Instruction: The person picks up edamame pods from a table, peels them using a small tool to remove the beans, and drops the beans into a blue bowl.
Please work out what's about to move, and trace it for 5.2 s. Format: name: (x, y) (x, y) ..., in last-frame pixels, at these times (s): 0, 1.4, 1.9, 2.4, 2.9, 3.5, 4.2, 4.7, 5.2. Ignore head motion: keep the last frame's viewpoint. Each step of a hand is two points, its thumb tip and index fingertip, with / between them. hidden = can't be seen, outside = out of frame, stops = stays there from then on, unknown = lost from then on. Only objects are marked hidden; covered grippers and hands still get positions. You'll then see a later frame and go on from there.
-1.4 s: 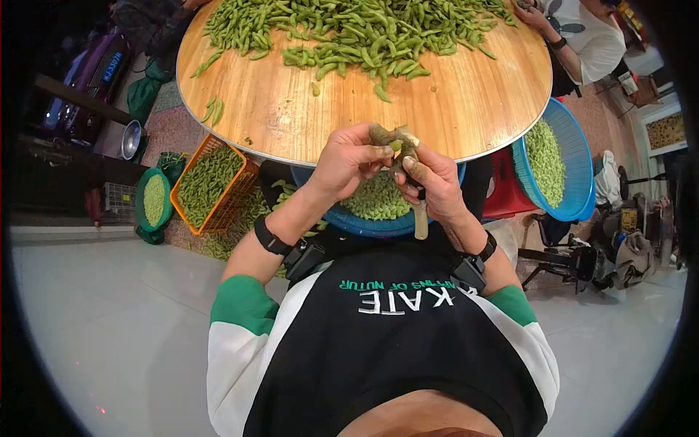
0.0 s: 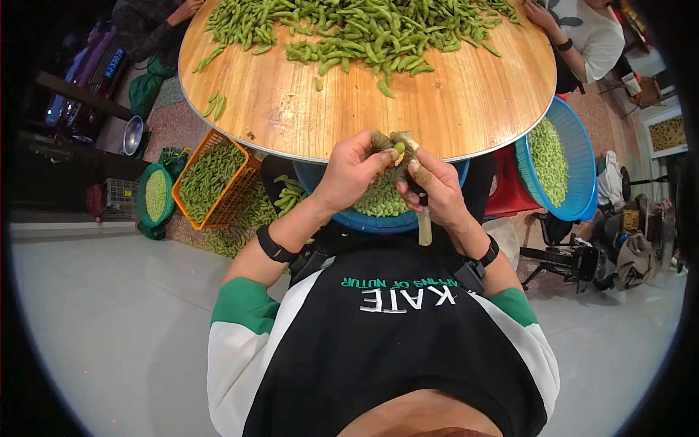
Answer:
small knife with cream handle: (423, 213) (420, 180) (433, 178) (418, 205) (418, 204) (428, 218) (429, 214) (419, 173) (417, 182)
green edamame pod: (384, 90) (384, 90) (392, 113) (400, 139) (398, 135) (401, 144) (396, 145) (399, 161) (303, 155)
left hand: (392, 154)/(393, 155) (273, 151)/(263, 148) (385, 92)/(385, 80) (392, 142)/(389, 136) (391, 138)/(382, 130) (391, 151)/(391, 145) (389, 149)/(395, 151) (389, 164)/(387, 158) (298, 158)/(299, 151)
right hand: (413, 164)/(393, 151) (407, 189)/(410, 172) (413, 175)/(412, 158) (407, 156)/(391, 136) (409, 159)/(395, 136) (422, 155)/(399, 136) (402, 161)/(399, 141) (402, 166)/(414, 155) (403, 179)/(410, 170)

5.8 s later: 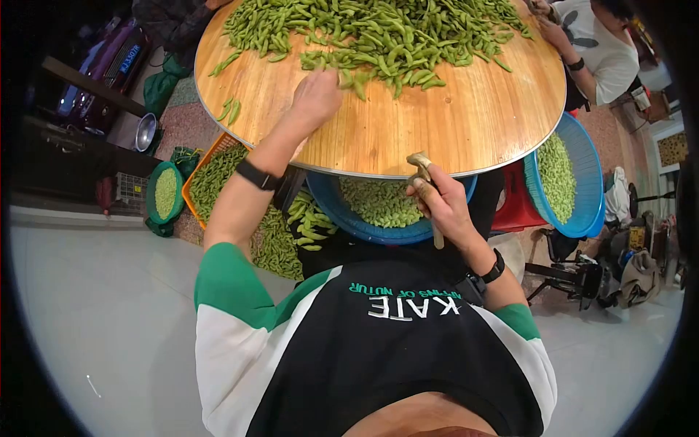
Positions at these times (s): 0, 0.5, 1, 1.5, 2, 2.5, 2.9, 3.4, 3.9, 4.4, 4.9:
small knife with cream handle: (435, 223) (421, 214) (424, 221) (427, 231) (429, 219) (427, 191) (419, 204) (420, 199) (429, 198) (430, 227) (433, 229)
green edamame pod: hidden (399, 140) (405, 145) (401, 157) (407, 156) (405, 176) (402, 198) (394, 193) (254, 153) hidden hidden
green edamame pod: hidden hidden (363, 138) (363, 138) (363, 138) (363, 138) (363, 138) (363, 138) (371, 140) (409, 155) (411, 160)
left hand: (336, 84)/(331, 78) (387, 142)/(387, 149) (386, 141)/(390, 145) (393, 166)/(385, 158) (395, 169)/(396, 174) (397, 188)/(396, 186) (397, 204)/(402, 206) (389, 206)/(387, 193) (355, 135)/(368, 129) (395, 161)/(398, 165) (394, 155)/(401, 157)
right hand: (418, 185)/(411, 164) (410, 160)/(395, 140) (416, 165)/(400, 145) (415, 171)/(396, 154) (413, 170)/(407, 157) (412, 184)/(417, 163) (410, 199)/(413, 187) (406, 200)/(413, 189) (410, 198)/(412, 186) (424, 174)/(402, 159) (427, 172)/(409, 163)

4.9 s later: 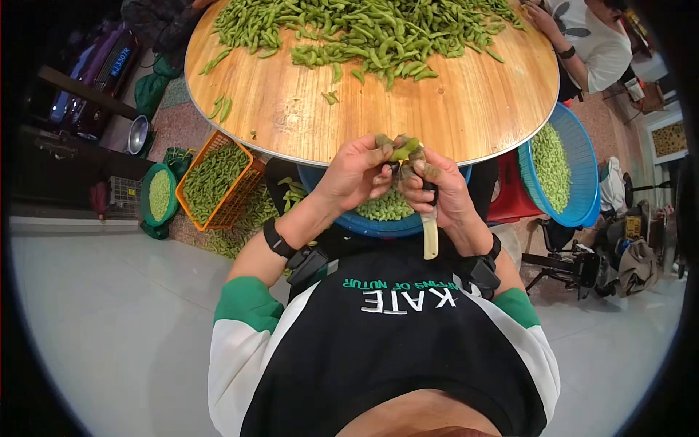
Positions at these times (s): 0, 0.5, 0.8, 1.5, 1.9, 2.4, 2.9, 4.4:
small knife with cream handle: (429, 220) (426, 225) (424, 217) (427, 178) (430, 181) (431, 224) (427, 220) (416, 190)
green edamame pod: (405, 150) (401, 149) (405, 150) (397, 171) (402, 172) (406, 165) (402, 166) hidden
left hand: (388, 146)/(395, 148) (391, 165)/(389, 161) (389, 146)/(395, 157) (388, 178)/(386, 174) (390, 181)/(391, 173) (396, 172)/(404, 167) (392, 165)/(396, 170) (311, 105)/(308, 102)
right hand: (422, 162)/(404, 153) (419, 164)/(398, 148) (416, 162)/(402, 145) (411, 173)/(413, 156) (410, 176)/(415, 158) (419, 176)/(403, 164) (411, 178)/(399, 163) (405, 192)/(408, 180)

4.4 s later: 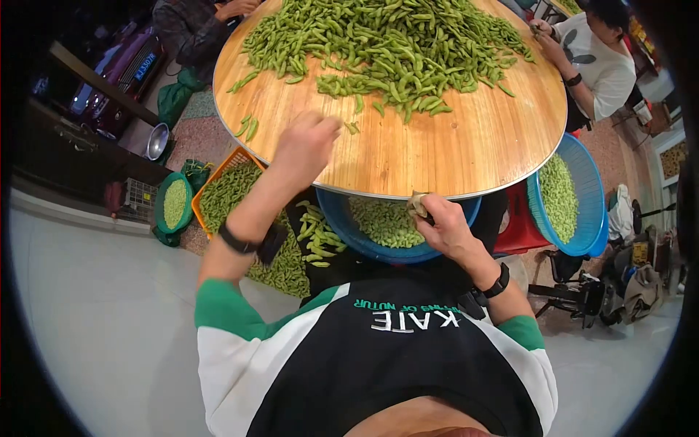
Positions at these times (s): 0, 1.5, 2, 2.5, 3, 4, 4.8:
small knife with cream handle: (427, 217) (437, 233) (440, 246) (440, 235) (442, 235) (437, 246) (438, 247)
green edamame pod: hidden (419, 167) (420, 174) (420, 182) (419, 193) (412, 187) (414, 195)
left hand: (336, 134)/(333, 130) (408, 165)/(410, 167) (406, 179)/(408, 173) (411, 184)/(409, 184) (409, 199)/(410, 192) (406, 193)/(405, 196) (407, 199)/(411, 201)
right hand: (417, 219)/(420, 209) (432, 185)/(418, 168) (436, 186)/(419, 170) (426, 188)/(426, 178) (428, 194)/(431, 191) (423, 204)/(408, 196) (422, 208)/(412, 205)

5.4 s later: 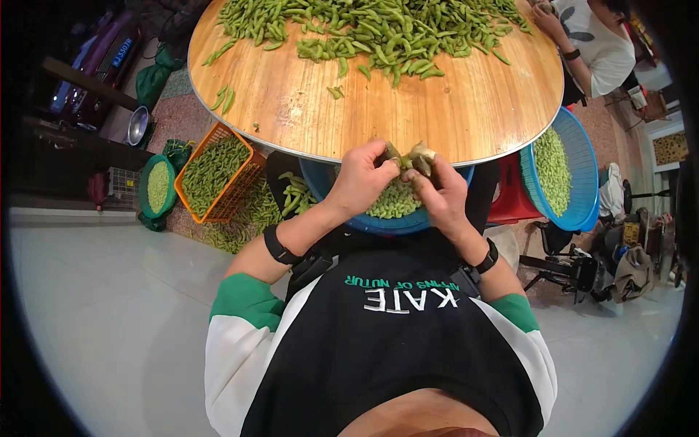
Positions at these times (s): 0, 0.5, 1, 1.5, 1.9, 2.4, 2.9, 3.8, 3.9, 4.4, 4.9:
small knife with cream handle: (429, 180) (428, 188) (431, 186) (423, 205) (421, 210) (419, 212) (424, 217) (425, 172) (423, 174) (422, 178) (419, 215)
green edamame pod: (405, 163) (297, 161) hidden hidden hidden hidden hidden hidden hidden hidden hidden
green edamame pod: hidden hidden hidden (391, 118) (391, 134) (390, 136) (396, 144) (398, 163) (399, 174) (393, 167) (399, 162)
left hand: (394, 165)/(395, 169) (290, 163)/(290, 161) (301, 57)/(304, 51) (387, 136)/(381, 128) (386, 146)/(380, 138) (385, 150)/(383, 143) (388, 158)/(389, 150) (392, 173)/(385, 168) (397, 180)/(386, 177) (374, 175)/(380, 167) (380, 171)/(383, 164)
right hand: (411, 176)/(413, 158) (408, 193)/(416, 175) (416, 180)/(409, 162) (416, 142)/(396, 129) (415, 147)/(390, 128) (404, 155)/(384, 136) (410, 159)/(394, 146) (409, 168)/(411, 148) (412, 170)/(412, 151) (402, 176)/(406, 169) (405, 163)/(403, 166)

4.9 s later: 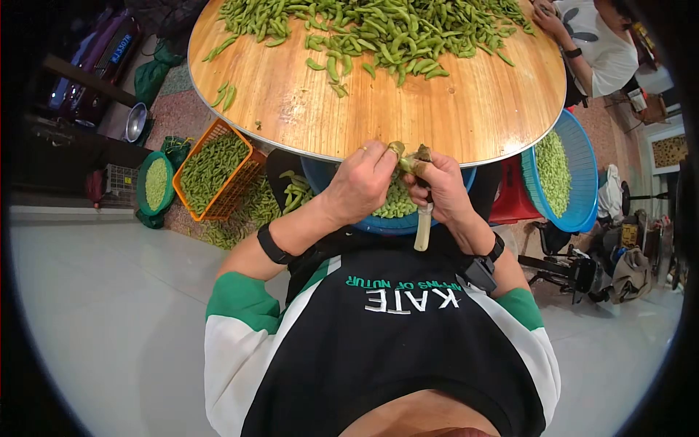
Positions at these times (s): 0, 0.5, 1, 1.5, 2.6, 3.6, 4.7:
small knife with cream handle: (424, 216) (429, 219) (425, 185) (435, 226) (424, 190) (439, 191) (428, 211)
green edamame pod: (405, 163) (404, 170) (388, 169) (402, 166) (397, 182) hidden hidden
green edamame pod: (332, 69) (332, 69) (332, 69) (332, 69) (332, 69) hidden (405, 134)
left hand: (386, 171)/(389, 164) (395, 176)/(398, 166) (391, 178)/(396, 163) (396, 173)/(401, 170) (386, 182)/(391, 188) (317, 76)/(311, 72) (387, 138)/(394, 143)
right hand: (411, 164)/(409, 166) (408, 178)/(405, 177) (413, 184)/(412, 163) (415, 183)/(401, 174) (407, 192)/(411, 182) (426, 177)/(419, 153) (423, 149)/(405, 139)

